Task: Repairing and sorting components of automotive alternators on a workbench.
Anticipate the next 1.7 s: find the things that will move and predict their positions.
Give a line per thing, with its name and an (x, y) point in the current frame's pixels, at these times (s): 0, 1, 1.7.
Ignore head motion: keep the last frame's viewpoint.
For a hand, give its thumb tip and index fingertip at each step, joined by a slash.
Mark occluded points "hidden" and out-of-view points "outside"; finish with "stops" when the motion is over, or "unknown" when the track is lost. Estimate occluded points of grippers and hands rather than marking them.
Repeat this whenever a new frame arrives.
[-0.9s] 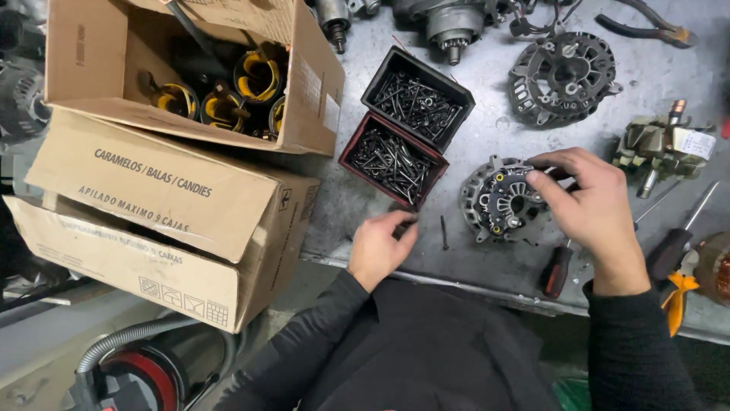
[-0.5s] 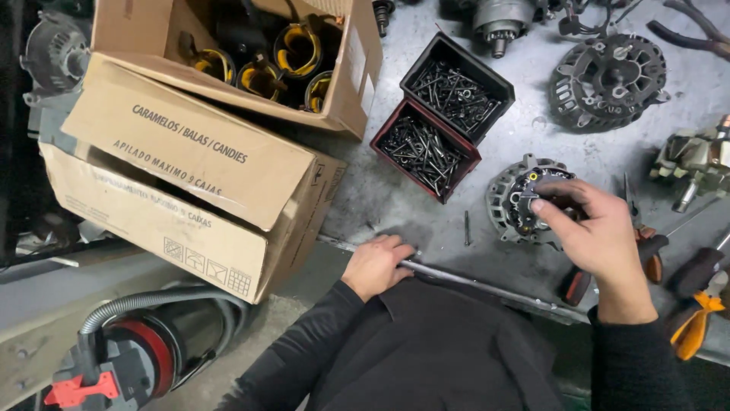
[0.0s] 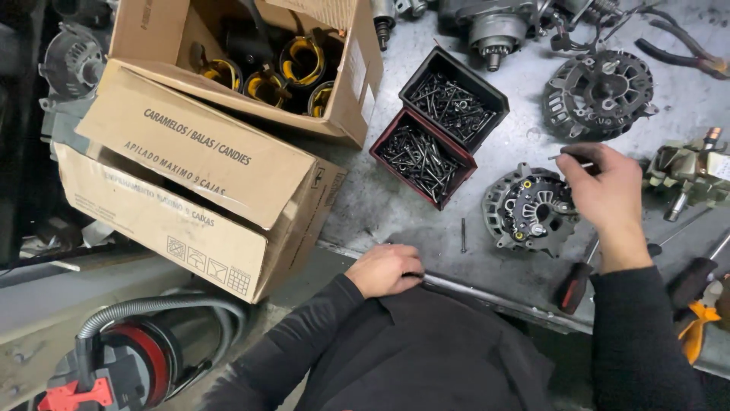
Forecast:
left hand: (417, 283)/(417, 275) (460, 195)/(446, 176) (444, 191)/(433, 179)
right hand: (563, 159)/(568, 149) (589, 205)/(594, 198) (604, 221)/(608, 215)

